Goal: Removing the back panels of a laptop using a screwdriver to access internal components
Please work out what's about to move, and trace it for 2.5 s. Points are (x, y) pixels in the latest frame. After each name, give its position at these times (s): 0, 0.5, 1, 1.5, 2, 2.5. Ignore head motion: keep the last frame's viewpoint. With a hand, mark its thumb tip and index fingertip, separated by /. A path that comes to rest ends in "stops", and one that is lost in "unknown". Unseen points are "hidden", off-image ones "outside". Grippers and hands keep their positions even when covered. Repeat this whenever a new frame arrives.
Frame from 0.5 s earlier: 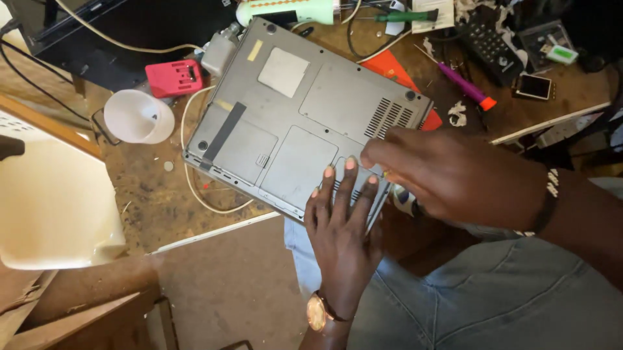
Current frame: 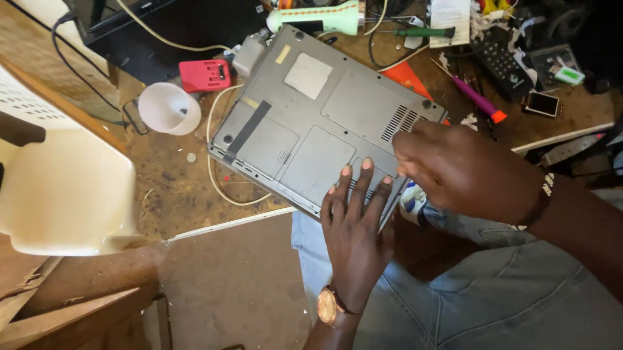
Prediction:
white plastic cup with screws: (168, 108) (168, 108) (160, 107) (220, 196) (192, 199) (190, 197)
yellow and black screwdriver: hidden (421, 177) (425, 210) (431, 259) (222, 200) (230, 202)
left hand: (388, 221)/(391, 180) (296, 198)/(266, 183) (195, 116)/(116, 85) (255, 198)/(186, 181) (223, 212)/(176, 181) (218, 207)/(179, 177)
right hand: (403, 167)/(415, 168) (415, 188)/(395, 178) unknown

